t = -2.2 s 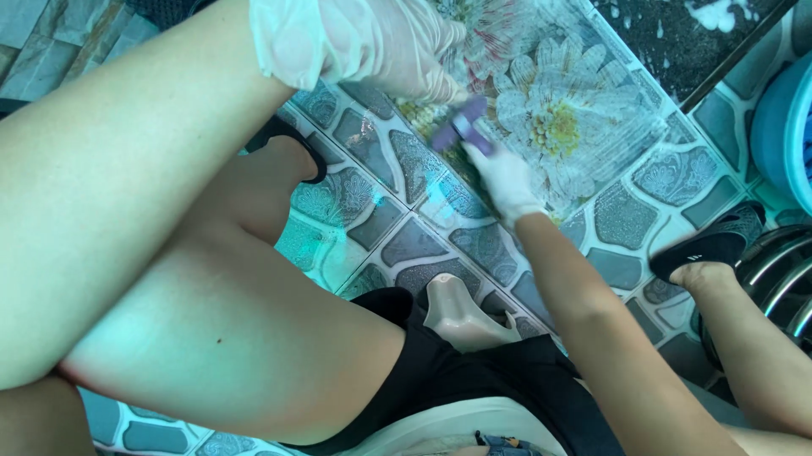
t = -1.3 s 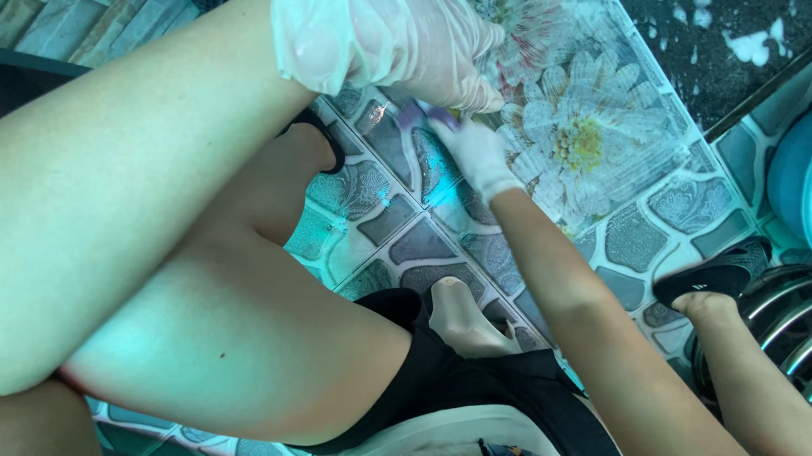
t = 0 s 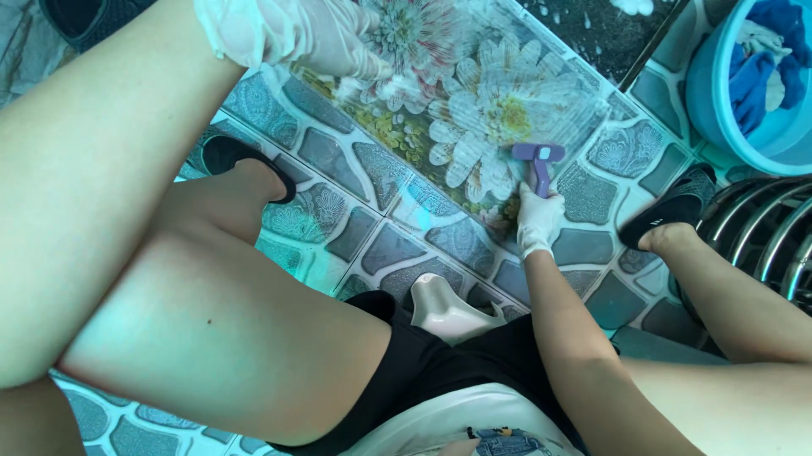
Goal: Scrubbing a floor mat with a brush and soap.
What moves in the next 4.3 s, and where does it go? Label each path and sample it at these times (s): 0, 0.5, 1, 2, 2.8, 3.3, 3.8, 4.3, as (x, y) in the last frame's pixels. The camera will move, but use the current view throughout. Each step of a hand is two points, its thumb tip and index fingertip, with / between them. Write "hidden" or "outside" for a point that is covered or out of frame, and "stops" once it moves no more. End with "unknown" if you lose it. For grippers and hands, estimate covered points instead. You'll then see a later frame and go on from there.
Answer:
purple scrub brush: (539, 162) (563, 162) outside (617, 167) (468, 138) outside (444, 40) (463, 144)
floral floor mat with dark backing: hidden (460, 91) (439, 55) (432, 52) (473, 73) (484, 82) stops
right hand: (525, 182)/(547, 192) (541, 181)/(544, 195) outside/(478, 2) (605, 184)/(598, 188) (466, 163)/(468, 176) (451, 28)/(453, 48) (444, 64)/(451, 78) (461, 159)/(469, 166)

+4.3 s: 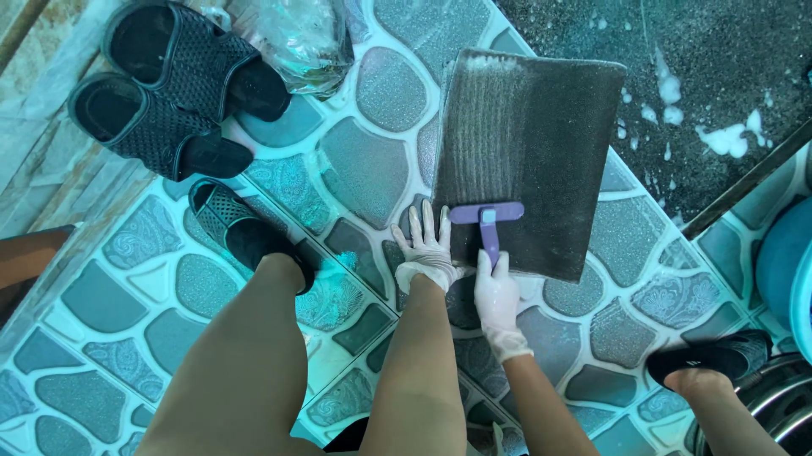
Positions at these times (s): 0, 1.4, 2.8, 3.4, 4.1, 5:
purple scrub brush: (488, 223) (521, 232) (550, 149) (532, 54) (520, 44) (505, 150)
floral floor mat with dark backing: (527, 165) (501, 158) (494, 146) stops
left hand: (471, 268)/(441, 207) (468, 185)/(442, 153) stops
right hand: (484, 244)/(492, 244) (515, 248)/(527, 250) (545, 177)/(552, 184) (517, 78)/(507, 99) (506, 71)/(503, 92) (498, 173)/(503, 186)

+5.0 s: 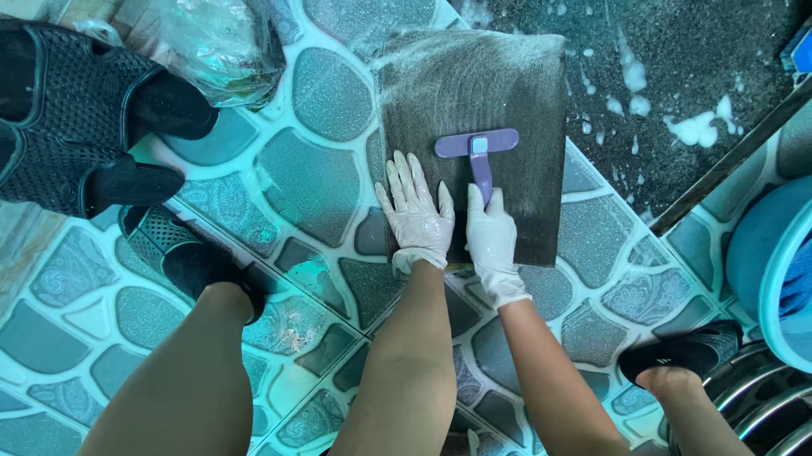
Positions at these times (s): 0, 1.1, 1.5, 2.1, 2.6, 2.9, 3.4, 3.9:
purple scrub brush: (480, 153) (517, 82) (531, 179) (546, 212) (500, 248) (537, 269) (507, 292) (500, 298)
floral floor mat with dark backing: (473, 149) (471, 147) (472, 145) (482, 162) (478, 195) (468, 216) stops
left hand: (441, 186)/(408, 155) (441, 183)/(409, 153) (440, 185)/(407, 156) (444, 183)/(411, 153) (402, 254)/(400, 220) (331, 273)/(324, 246) (311, 317)/(319, 266) (329, 303)/(343, 251)
right hand: (473, 180)/(479, 191) (512, 121)/(517, 130) (531, 207)/(545, 212) (538, 241)/(542, 243) (481, 272)/(475, 269) (501, 293)/(493, 282) (478, 311)/(464, 295) (477, 320)/(474, 302)

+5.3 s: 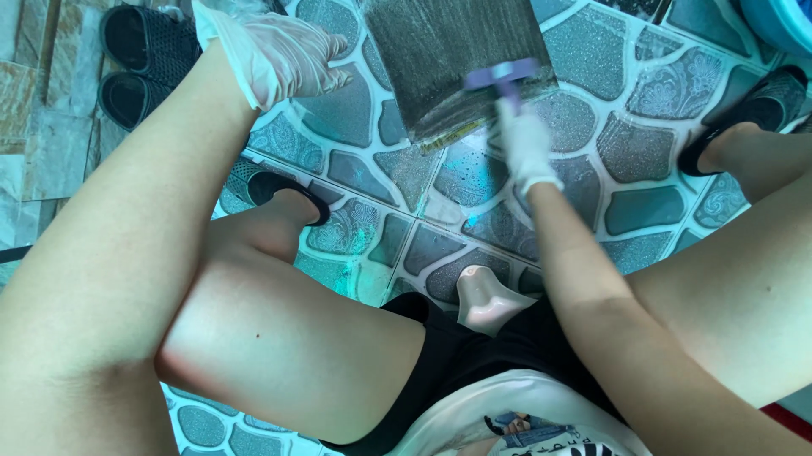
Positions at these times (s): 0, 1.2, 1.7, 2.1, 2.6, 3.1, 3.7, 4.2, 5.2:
purple scrub brush: (504, 81) (405, 30) (457, 114) (441, 86) (456, 133) (410, 54) (401, 33) (503, 77) (431, 132)
left hand: (342, 78)/(333, 49) (354, 74)/(338, 51) (354, 65)/(342, 36) (368, 62)/(348, 38) (363, 73)/(350, 51) (361, 63)/(345, 57) (368, 64)/(345, 49) (371, 73)/(346, 57) (372, 65)/(361, 36)
right hand: (499, 101)/(509, 115) (406, 50)/(428, 63) (460, 136)/(480, 137) (443, 104)/(463, 109) (457, 155)/(477, 150) (415, 86)/(439, 88) (403, 60)/(428, 67) (482, 102)/(492, 108) (442, 157)/(454, 155)

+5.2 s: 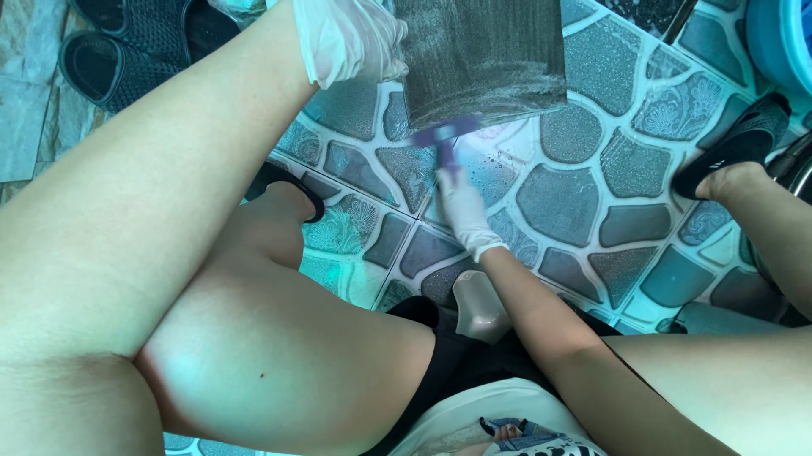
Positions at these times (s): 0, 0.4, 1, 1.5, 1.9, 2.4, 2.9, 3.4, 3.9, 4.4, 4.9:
purple scrub brush: (445, 139) (517, 120) (471, 129) (457, 135) (564, 79) (546, 82) (539, 133) outside (554, 79) (527, 54) outside
floral floor mat with dark backing: (482, 48) (482, 48) (482, 48) (482, 48) (482, 48) (467, 40) (483, 30) stops
left hand: (403, 69)/(392, 38) (408, 75)/(399, 41) (406, 76)/(404, 32) (407, 74)/(404, 32) (411, 97)/(411, 57) (439, 143)/(439, 118) (483, 129)/(441, 67) (482, 133)/(444, 79) stops
right hand: (455, 166)/(465, 164) (498, 143)/(502, 146) (479, 153)/(491, 150) (456, 166)/(468, 165) (558, 102)/(567, 111) (540, 103)/(547, 112) (532, 159)/(541, 171) outside/(571, 14) (553, 97)/(554, 114) (525, 75)/(535, 86) outside/(518, 23)

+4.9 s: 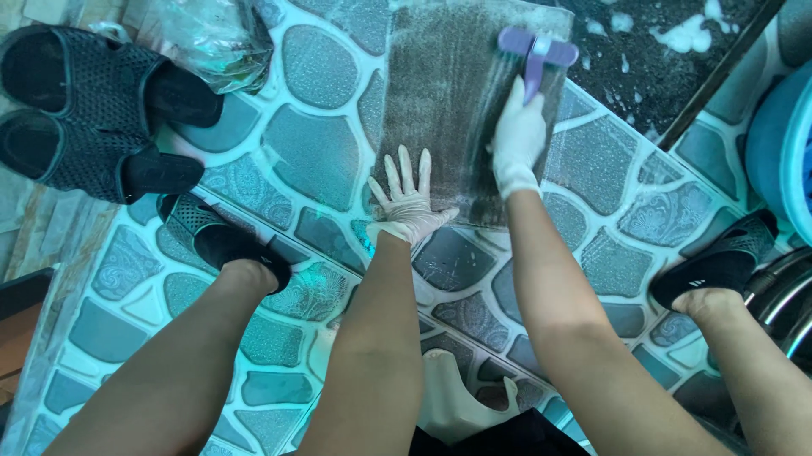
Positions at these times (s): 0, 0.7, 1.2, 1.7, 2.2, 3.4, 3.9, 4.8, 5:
purple scrub brush: (537, 56) (455, 98) (569, 143) (610, 150) (546, 206) (504, 138) (509, 253) (525, 238) (528, 127)
floral floor mat with dark backing: (469, 114) (474, 111) (471, 119) (581, 129) (504, 126) (461, 164) (456, 160) stops
left hand: (458, 212)/(422, 151) (458, 215)/(424, 154) (459, 213)/(423, 147) (555, 174)/(572, 138) (448, 186)/(415, 175) (459, 251)/(419, 169) (459, 249)/(416, 166) stops
right hand: (516, 82)/(514, 101) (460, 134)/(482, 136) (529, 183)/(543, 182) (577, 223)/(590, 216) (528, 238)/(532, 242) (494, 165)/(493, 176) (502, 272)/(512, 275) (519, 262)/(525, 266) (524, 156)/(528, 167)

